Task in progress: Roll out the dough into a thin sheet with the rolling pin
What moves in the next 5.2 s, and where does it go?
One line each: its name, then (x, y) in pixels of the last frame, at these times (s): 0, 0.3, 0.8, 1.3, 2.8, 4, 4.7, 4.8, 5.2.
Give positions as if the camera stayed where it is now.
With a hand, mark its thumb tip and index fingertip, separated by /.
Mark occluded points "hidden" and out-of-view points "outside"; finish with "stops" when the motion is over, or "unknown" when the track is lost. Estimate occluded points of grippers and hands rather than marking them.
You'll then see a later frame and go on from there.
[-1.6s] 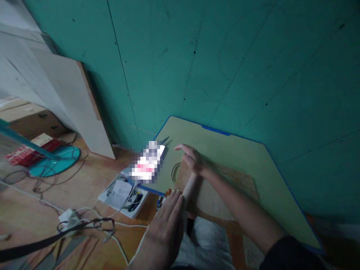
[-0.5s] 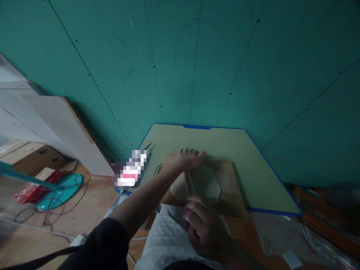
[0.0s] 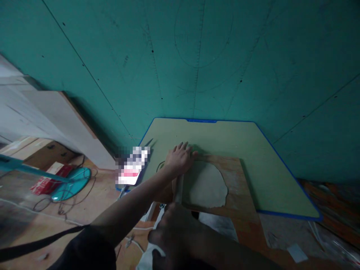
wooden rolling pin: (179, 189) (172, 185) (175, 186) (172, 181) (193, 196) (195, 169) (193, 189) (191, 187) (172, 153)
left hand: (196, 153)/(191, 149) (180, 152)/(182, 150) (185, 153)/(187, 150) (175, 152)/(176, 148) (188, 200)/(184, 181) (185, 149)/(181, 151) (184, 191)/(182, 177) (180, 190)/(180, 181) (160, 169)/(159, 166)
right hand: (149, 264)/(157, 244) (141, 255)/(148, 241) (155, 248)/(161, 238) (151, 227)/(146, 222) (199, 202)/(197, 181) (206, 151)/(204, 149) (203, 189)/(201, 174) (208, 186)/(202, 172) (211, 160)/(207, 157)

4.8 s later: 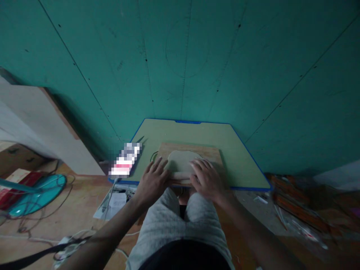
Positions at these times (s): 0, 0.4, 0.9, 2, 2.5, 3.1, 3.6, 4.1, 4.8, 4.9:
wooden rolling pin: (180, 175) (163, 147) (164, 148) (187, 155) (186, 156) (185, 165) (184, 181) (191, 161) stops
left hand: (170, 179)/(171, 172) (153, 161)/(151, 159) (153, 160)/(151, 158) (173, 159)/(171, 158) (178, 147)/(177, 146) (175, 163)/(173, 154) (174, 185)/(172, 169) (183, 150)/(182, 147) (185, 147)/(182, 142) (183, 153)/(181, 149)
right hand: (194, 173)/(189, 162) (197, 154)/(194, 152) (195, 155)/(193, 156) (202, 141)/(196, 140) (191, 148)/(191, 143) (194, 170)/(193, 155) (196, 193)/(194, 171) (196, 163)/(195, 151) (198, 153)/(198, 146) (196, 158)/(197, 148)

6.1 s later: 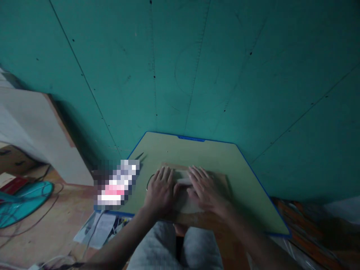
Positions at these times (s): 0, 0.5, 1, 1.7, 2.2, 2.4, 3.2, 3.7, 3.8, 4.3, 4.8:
wooden rolling pin: (182, 182) (177, 181) (174, 169) (189, 180) (186, 168) (187, 174) (195, 192) (191, 190) (187, 187) (200, 197) (192, 194)
left hand: (179, 184)/(174, 171) (176, 186)/(170, 170) (172, 164)/(170, 156) (183, 173)/(181, 165) (183, 158)/(181, 153) (183, 165)/(182, 160) (207, 169)/(211, 167) (201, 164)/(202, 160) (197, 163)/(199, 159) (217, 170)/(216, 166) (204, 166)/(204, 161)
right hand: (188, 189)/(186, 173) (182, 190)/(180, 169) (176, 166)/(176, 156) (192, 185)/(191, 171) (189, 163)/(189, 156) (190, 169)/(190, 161) (186, 225)/(183, 199) (173, 222)/(172, 212) (161, 222)/(163, 212) (178, 229)/(176, 212) (160, 224)/(160, 207)

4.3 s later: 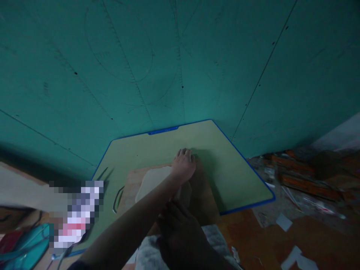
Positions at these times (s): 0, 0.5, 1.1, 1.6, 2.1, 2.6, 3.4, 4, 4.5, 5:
wooden rolling pin: (178, 193) (170, 193) (187, 197) (178, 195) (187, 190) (178, 194) (189, 186) (170, 192) (173, 199) (182, 208)
left hand: (193, 157)/(193, 152) (179, 157)/(180, 151) (208, 158)/(204, 156) (182, 163)/(184, 158) (192, 159)/(195, 153) (176, 166)/(181, 162) (193, 158)/(197, 155) (167, 165)/(171, 160) (182, 164)/(187, 160) (194, 164)/(200, 160)
right hand: (155, 239)/(153, 221) (130, 245)/(131, 224) (176, 243)/(169, 224) (154, 258)/(157, 235) (181, 237)/(172, 211) (172, 237)/(167, 232) (197, 227)/(182, 199) (148, 256)/(147, 244) outside outside

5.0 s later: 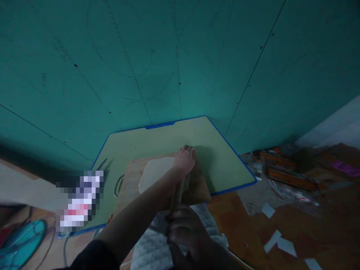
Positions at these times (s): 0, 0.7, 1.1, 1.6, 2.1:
wooden rolling pin: (178, 193) (182, 191) (190, 191) (175, 177) (162, 170)
left hand: (189, 156)/(195, 152) (192, 157)/(197, 150) (198, 157)/(200, 154) (161, 173)/(162, 172) (152, 165)/(154, 157)
right hand: (163, 246)/(166, 248) (154, 231)/(161, 239) (181, 231)/(179, 242) (187, 170)/(183, 164) (162, 158)/(165, 153)

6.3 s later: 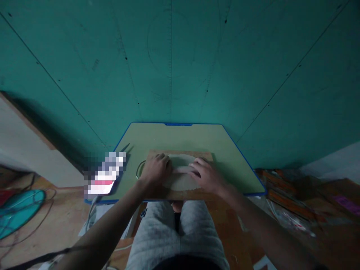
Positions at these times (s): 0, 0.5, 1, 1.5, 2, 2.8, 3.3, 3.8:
wooden rolling pin: (181, 170) (182, 174) (183, 187) (185, 183) (186, 168) (224, 155) (220, 154) (227, 151)
left hand: (170, 162)/(168, 166) (172, 166)/(170, 163) (173, 197)/(172, 180) (178, 182)/(173, 167) (182, 153)/(178, 150) (183, 161)/(179, 158) (182, 167)/(176, 162) (179, 162)/(175, 163)
right hand: (189, 172)/(188, 168) (190, 163)/(190, 157) (196, 193)/(195, 174) (194, 188)/(192, 173) (192, 159)/(192, 153) (231, 165)/(230, 167) (227, 164)/(228, 168) (230, 160)/(229, 165)

